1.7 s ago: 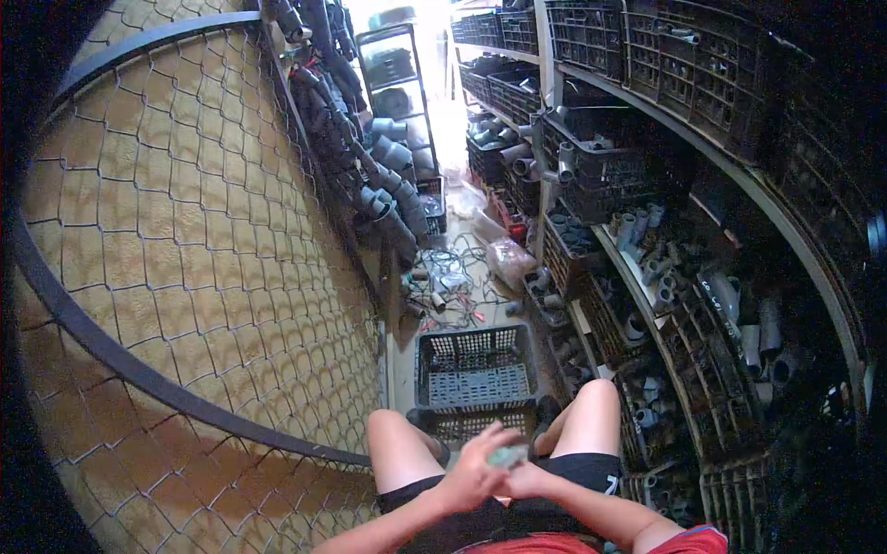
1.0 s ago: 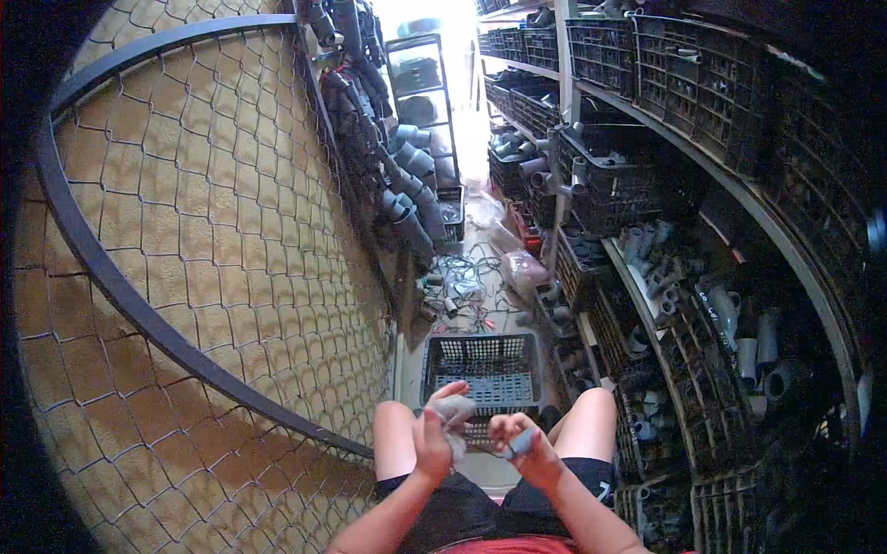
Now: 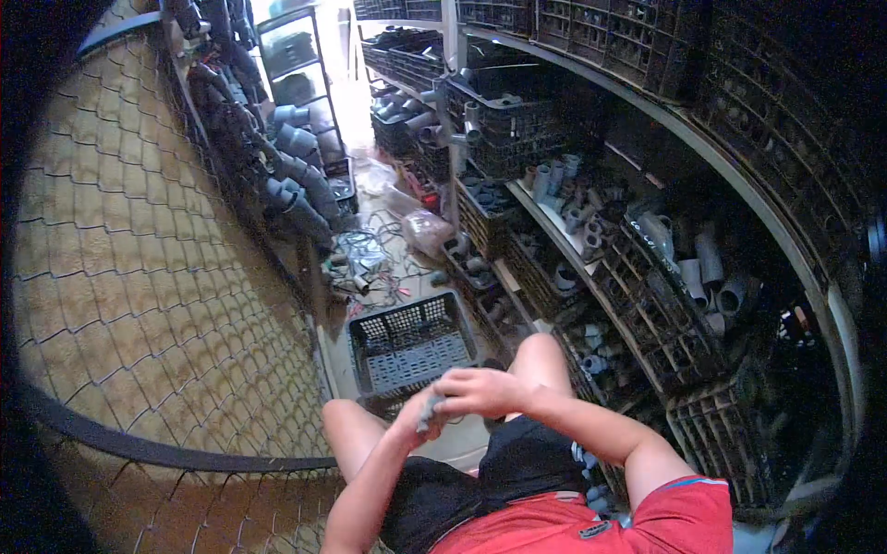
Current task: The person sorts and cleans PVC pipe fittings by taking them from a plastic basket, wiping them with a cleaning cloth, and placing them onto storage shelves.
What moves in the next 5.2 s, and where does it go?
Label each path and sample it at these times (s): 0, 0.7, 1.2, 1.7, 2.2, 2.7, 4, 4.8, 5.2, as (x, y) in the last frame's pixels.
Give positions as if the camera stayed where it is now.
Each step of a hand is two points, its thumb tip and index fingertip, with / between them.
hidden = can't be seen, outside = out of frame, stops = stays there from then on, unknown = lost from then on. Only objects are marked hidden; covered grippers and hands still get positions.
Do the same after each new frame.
grey cleaning cloth: (428, 410) (404, 382) (400, 387) (374, 363) (327, 328) (306, 324) (407, 376) (453, 384) (463, 394)
small grey PVC fitting: (514, 313) (583, 195) (580, 202) hidden hidden hidden hidden hidden hidden
blue-grey PVC fitting: hidden hidden hidden hidden hidden (369, 342) (428, 387) (462, 407) (477, 403)
left hand: (430, 381)/(443, 396) (393, 360)/(410, 379) (389, 363)/(407, 382) (358, 347)/(376, 353) (331, 324)/(325, 329) (301, 325)/(305, 329) (413, 384)/(412, 374) (447, 432)/(451, 406) (437, 429)/(450, 408)
right hand: (463, 403)/(443, 399) (573, 198)/(588, 184) (569, 207)/(584, 193) (521, 211)/(522, 199) (397, 361)/(392, 355) (375, 352)/(370, 347) (421, 393)/(408, 350) (467, 391)/(456, 373) (472, 402)/(464, 386)

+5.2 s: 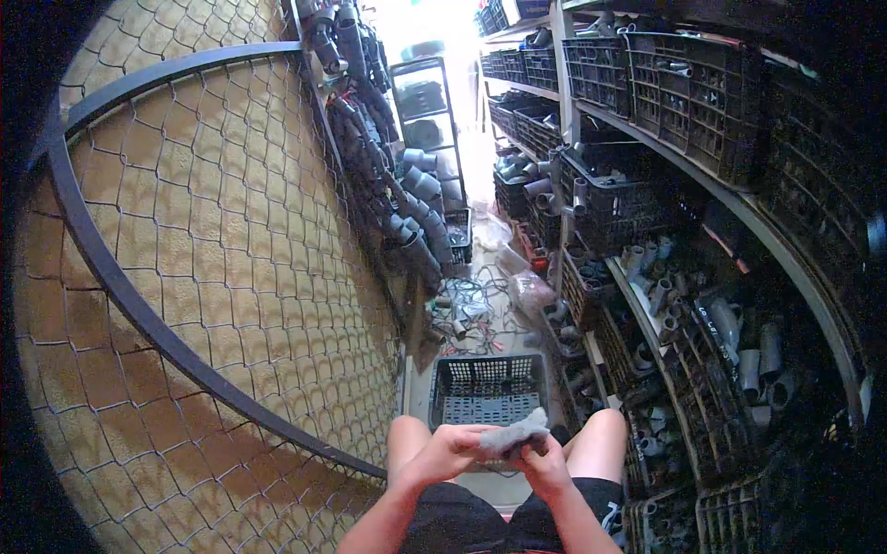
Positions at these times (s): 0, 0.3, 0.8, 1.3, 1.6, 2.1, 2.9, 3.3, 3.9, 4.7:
grey cleaning cloth: (516, 434) (509, 445) (499, 442) (507, 447) (436, 386) (479, 437) (509, 434) (501, 458) (446, 412) (461, 416)
blue-grey PVC fitting: (527, 447) (518, 460) (514, 458) (509, 452) (507, 448) (506, 439) (509, 454) (515, 463) (587, 347) (660, 319)
left hand: (484, 457)/(501, 443) (489, 465)/(498, 448) (484, 468)/(478, 460) (487, 466)/(495, 452) (448, 414)/(440, 408) (488, 451)/(484, 444) (503, 467)/(512, 456) (511, 468)/(500, 462) (436, 406)/(447, 405) (447, 404)/(459, 407)
right hand: (523, 445)/(521, 430) (510, 458)/(510, 442) (498, 464)/(505, 452) (498, 465)/(498, 453) (515, 448)/(514, 445) (523, 438)/(515, 434) (509, 456)/(503, 448) (518, 454)/(506, 462) (583, 363)/(580, 337) (673, 312)/(674, 297)

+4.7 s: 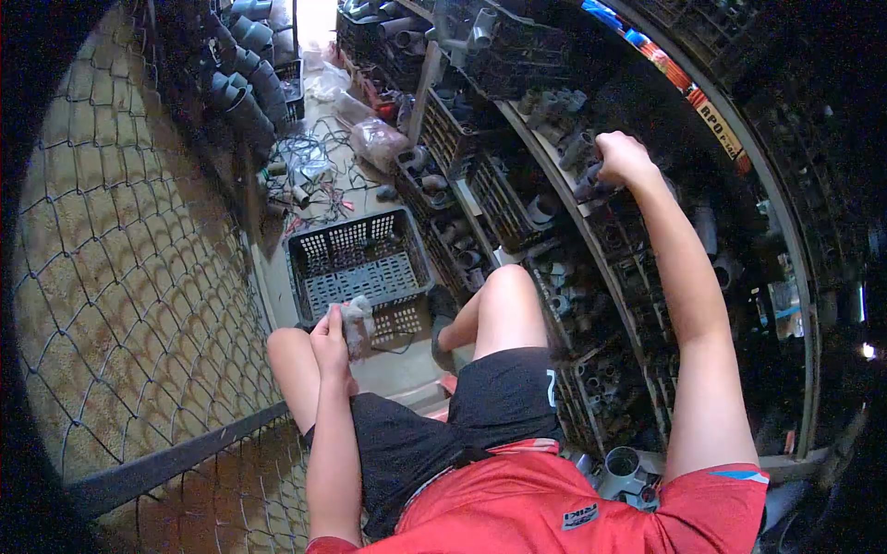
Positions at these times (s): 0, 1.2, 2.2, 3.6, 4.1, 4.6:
grey cleaning cloth: (356, 317) (314, 246) (343, 264) (463, 383) (452, 364) (484, 369)
blue-grey PVC fitting: (590, 177) (436, 276) hidden hidden hidden hidden
blue-grey PVC reducer coupling: hidden hidden (353, 258) (487, 414) (464, 378) hidden
left hand: (334, 307)/(348, 305) (323, 256)/(318, 254) (344, 273)/(338, 270) (469, 388)/(473, 378) (452, 391)/(441, 361) (488, 388)/(495, 360)
right hand: (609, 173)/(608, 157) (424, 242)/(426, 255) (360, 262)/(359, 255) (476, 390)/(459, 417) (464, 394)/(450, 381) (457, 408)/(448, 400)

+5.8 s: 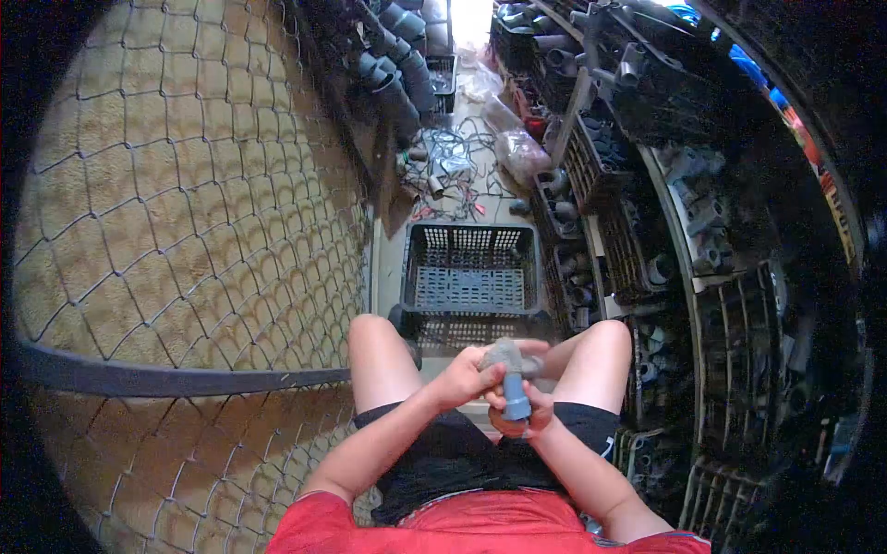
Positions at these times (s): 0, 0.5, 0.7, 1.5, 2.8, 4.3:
grey cleaning cloth: (507, 357) (406, 243) (388, 233) (387, 231) (397, 233) (423, 233)
blue-grey PVC reducer coupling: (514, 396) (482, 289) (443, 282) hidden hidden hidden
left hand: (504, 360)/(524, 349) (381, 232)/(397, 230) (365, 225)/(381, 222) (364, 225)/(384, 221) (375, 227)/(394, 224) (432, 237)/(428, 238)
right hand: (527, 377)/(492, 386) (477, 286)/(483, 291) (440, 285)/(451, 285) (433, 300)/(436, 294) (428, 306)/(426, 296) (454, 260)/(449, 251)

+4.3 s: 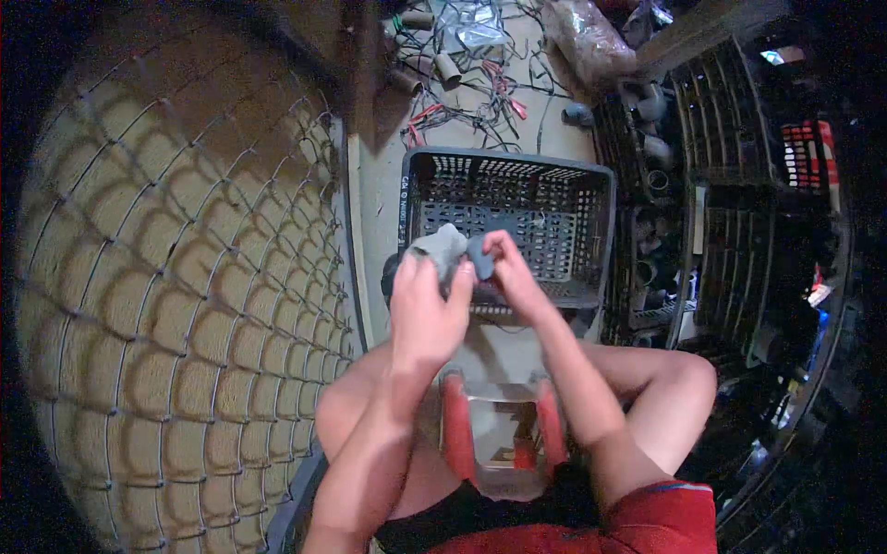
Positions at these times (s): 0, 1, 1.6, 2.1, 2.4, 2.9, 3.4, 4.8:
grey cleaning cloth: (439, 249) (368, 259) (373, 264) (404, 257) (475, 301) (482, 349) (471, 333) (466, 367)
left hand: (461, 268)/(452, 256) (321, 252)/(353, 235) (329, 249)/(360, 243) (375, 240)/(405, 229) (457, 284)/(477, 286) (481, 334)/(488, 339) (470, 323)/(468, 321) (472, 362)/(462, 353)
right hand: (494, 261)/(484, 241) (476, 240)/(480, 234) (460, 260)/(467, 249) (572, 295)/(569, 277) (786, 475)/(797, 476) unknown

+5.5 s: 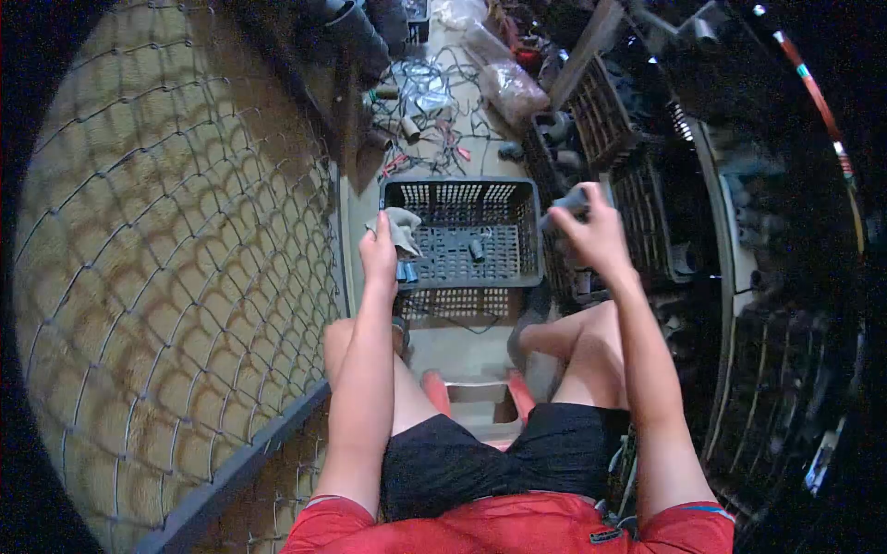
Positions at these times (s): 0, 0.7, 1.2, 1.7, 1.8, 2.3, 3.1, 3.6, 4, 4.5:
grey cleaning cloth: (399, 230) (370, 221) (382, 219) (387, 219) (390, 218) (409, 214) (437, 243) (429, 239) (429, 235) (396, 214)
grey PVC socket fitting: (568, 208) (408, 239) (424, 233) (417, 230) (417, 230) hidden hidden hidden hidden hidden
dark grey PVC coupling: hidden hidden hidden hidden hidden hidden (752, 162) (741, 158) (737, 166) (495, 221)
left hand: (381, 212)/(401, 219) (349, 208)/(372, 212) (362, 207)/(386, 210) (368, 206)/(391, 211) (369, 204)/(390, 209) (393, 196)/(409, 204) (430, 222)/(435, 238) (424, 220)/(429, 236) (419, 216)/(425, 233) (377, 197)/(397, 206)
right hand: (557, 212)/(576, 196) (415, 270)/(418, 248) (426, 269)/(437, 242) (436, 273)/(439, 246) (438, 271)/(444, 243) (486, 231)/(489, 204) (739, 164)/(772, 151) (732, 166)/(753, 150) (726, 164)/(747, 153) (491, 233)/(497, 214)

